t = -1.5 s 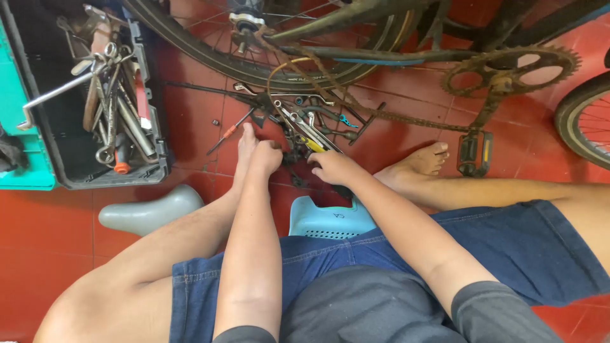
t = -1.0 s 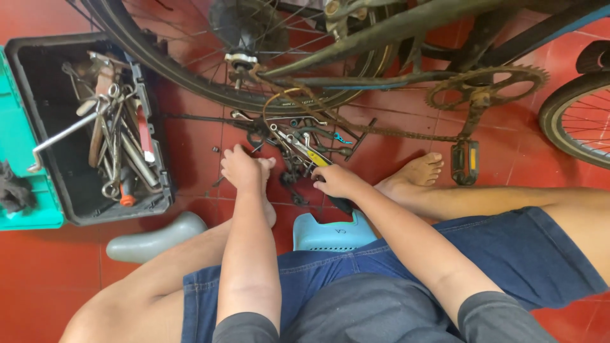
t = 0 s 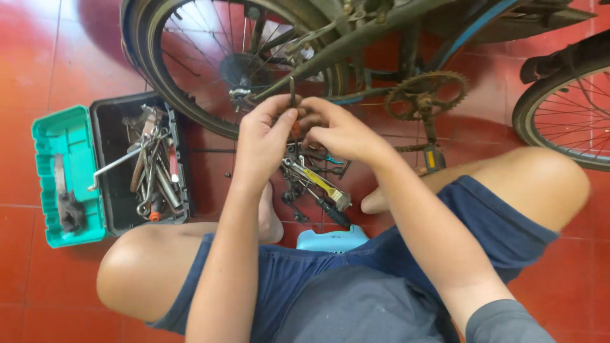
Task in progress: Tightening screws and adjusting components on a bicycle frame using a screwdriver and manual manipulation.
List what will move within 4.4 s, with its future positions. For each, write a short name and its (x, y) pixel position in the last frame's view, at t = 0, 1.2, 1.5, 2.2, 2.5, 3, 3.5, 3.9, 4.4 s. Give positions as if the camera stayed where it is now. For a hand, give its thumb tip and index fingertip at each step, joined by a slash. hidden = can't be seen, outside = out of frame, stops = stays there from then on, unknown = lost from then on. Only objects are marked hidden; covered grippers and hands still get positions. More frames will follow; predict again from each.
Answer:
screwdriver with orange grip and dark shaft: (295, 116) outside outside outside outside outside outside outside hidden
left hand: (293, 113)/(301, 101) outside outside outside outside outside outside outside outside
right hand: (311, 139)/(290, 111) outside outside outside outside outside outside outside outside

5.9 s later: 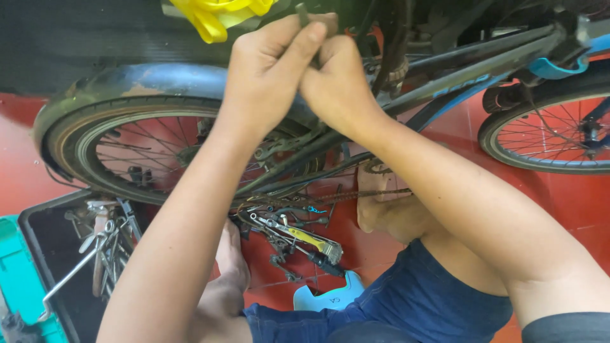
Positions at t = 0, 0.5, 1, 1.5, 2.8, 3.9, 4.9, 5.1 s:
left hand: (319, 30)/(331, 19) (312, 25)/(284, 69) (316, 20)/(281, 62) (315, 24)/(282, 58) (315, 26)/(288, 67) (310, 33)/(308, 23) (302, 32)/(304, 14) (310, 35)/(306, 14)
right hand: (291, 51)/(300, 78) (285, 43)/(295, 64) (295, 44)/(295, 60) (293, 45)/(312, 73) (319, 73)/(325, 79) (305, 72)/(312, 55) (307, 73)/(324, 56) (322, 67)/(313, 59)

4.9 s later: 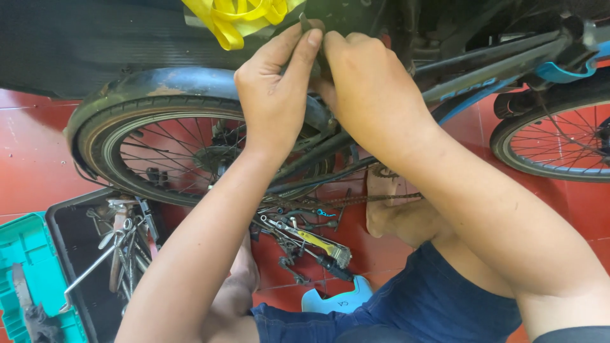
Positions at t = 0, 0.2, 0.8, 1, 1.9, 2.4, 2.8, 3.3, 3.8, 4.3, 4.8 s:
screwdriver with orange grip and dark shaft: (308, 29) (309, 30) (316, 37) (308, 34) (305, 43) (309, 43) (321, 40) (333, 61) (326, 53) (324, 62) (329, 55)
left hand: (314, 39)/(316, 23) (321, 41)/(318, 22) (316, 48)/(325, 33) (318, 47)/(312, 39) (316, 46)/(316, 41) (314, 48)/(320, 45) (320, 53)/(322, 38) (329, 104)/(342, 111) (337, 95)/(313, 107) (335, 102)/(333, 101) (339, 94)/(342, 85)
right hand: (317, 78)/(334, 62) (332, 72)/(323, 65) (329, 69)/(329, 69) (315, 73)/(328, 60) (314, 85)/(321, 70) (313, 78)/(322, 70) (332, 75)/(328, 78) (330, 82)/(350, 66) (315, 66)/(336, 48) (325, 76)/(325, 36) (326, 63)/(329, 50)

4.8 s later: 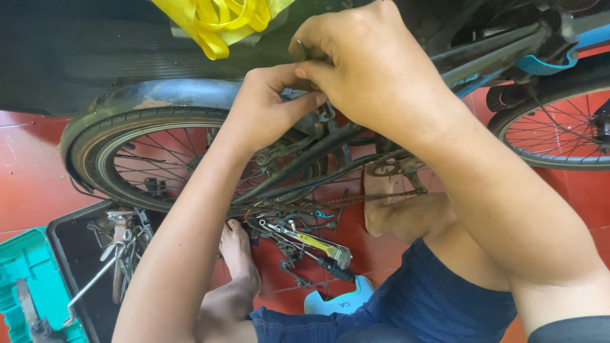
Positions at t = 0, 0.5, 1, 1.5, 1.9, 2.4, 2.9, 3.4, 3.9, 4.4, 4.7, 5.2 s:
screwdriver with orange grip and dark shaft: (309, 61) (308, 61) (300, 64) (301, 60) (311, 57) (313, 63) (306, 63) (315, 84) (313, 85) (317, 81) (305, 70) (313, 58)
left hand: (322, 98)/(325, 90) (324, 101)/(324, 88) (304, 96)/(312, 97) (323, 95)/(317, 92) (321, 92)/(316, 86) (322, 95)/(319, 78) (323, 83)/(323, 65) (317, 99)/(329, 87) (311, 99)/(319, 92) (321, 95)/(322, 93) (318, 96)/(316, 84) (328, 93)/(310, 96)
right hand: (305, 69)/(307, 57) (296, 70)/(287, 36) (306, 73)/(294, 59) (295, 60)/(285, 50) (295, 57)/(290, 33) (295, 62)/(303, 56) (297, 79)/(296, 48) (314, 53)/(274, 24) (305, 61)/(295, 55) (306, 65)/(282, 20) (295, 80)/(312, 65) (297, 70)/(304, 53)

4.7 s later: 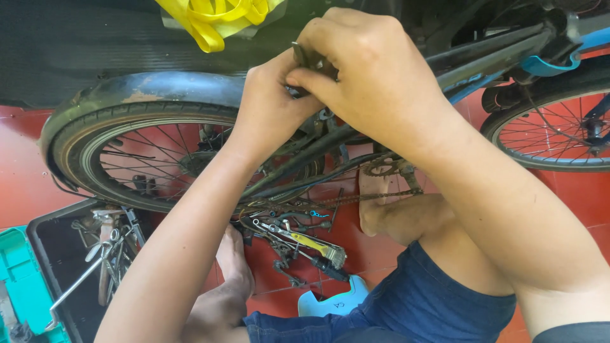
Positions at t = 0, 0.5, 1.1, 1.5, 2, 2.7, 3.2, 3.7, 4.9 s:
screwdriver with orange grip and dark shaft: (306, 65) (315, 53) (302, 57) (305, 61) (314, 58) (303, 60) (315, 56) (312, 76) (345, 67)
left hand: (318, 93)/(317, 80) (328, 90)/(310, 93) (319, 86)/(309, 87) (317, 100)/(319, 97) (321, 104)/(323, 94) (321, 96)/(313, 100) (323, 101)/(328, 92) (314, 109)/(313, 112) (323, 100)/(331, 92)
right hand: (295, 76)/(314, 60) (298, 65)/(306, 47) (303, 69)/(323, 67) (305, 69)/(327, 76) (301, 72)/outside (316, 69)/(284, 28) (321, 70)/(294, 13) (316, 89)/(284, 41) (343, 77)/(343, 47)

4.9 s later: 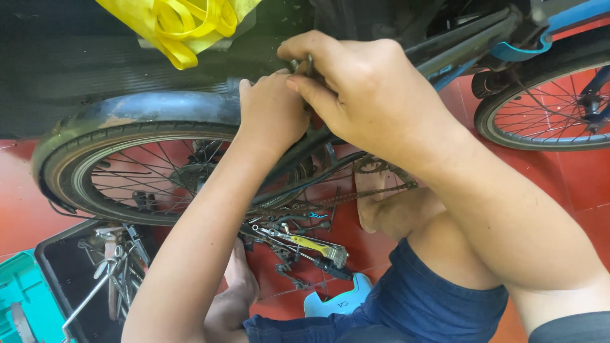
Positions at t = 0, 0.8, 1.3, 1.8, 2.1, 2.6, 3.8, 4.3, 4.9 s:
screwdriver with orange grip and dark shaft: (309, 71) (290, 72) (280, 64) (274, 73) (285, 86) (285, 97) (276, 82) (266, 70) (256, 76)
left hand: (298, 104)/(306, 94) (298, 110)/(308, 89) (293, 106)/(295, 102) (287, 99)/(274, 98) (292, 102)/(300, 96) (293, 107)/(291, 99) (275, 101)/(271, 108) (282, 105)/(285, 99) (283, 104)/(275, 104)
right hand: (297, 83)/(290, 54) (281, 78)/(274, 54) (275, 73)/(259, 34) (257, 83)/(245, 42) (280, 61)/(242, 14) (256, 78)/(266, 71) (264, 95)/(249, 55) (269, 77)/(231, 38) (269, 85)/(231, 48)

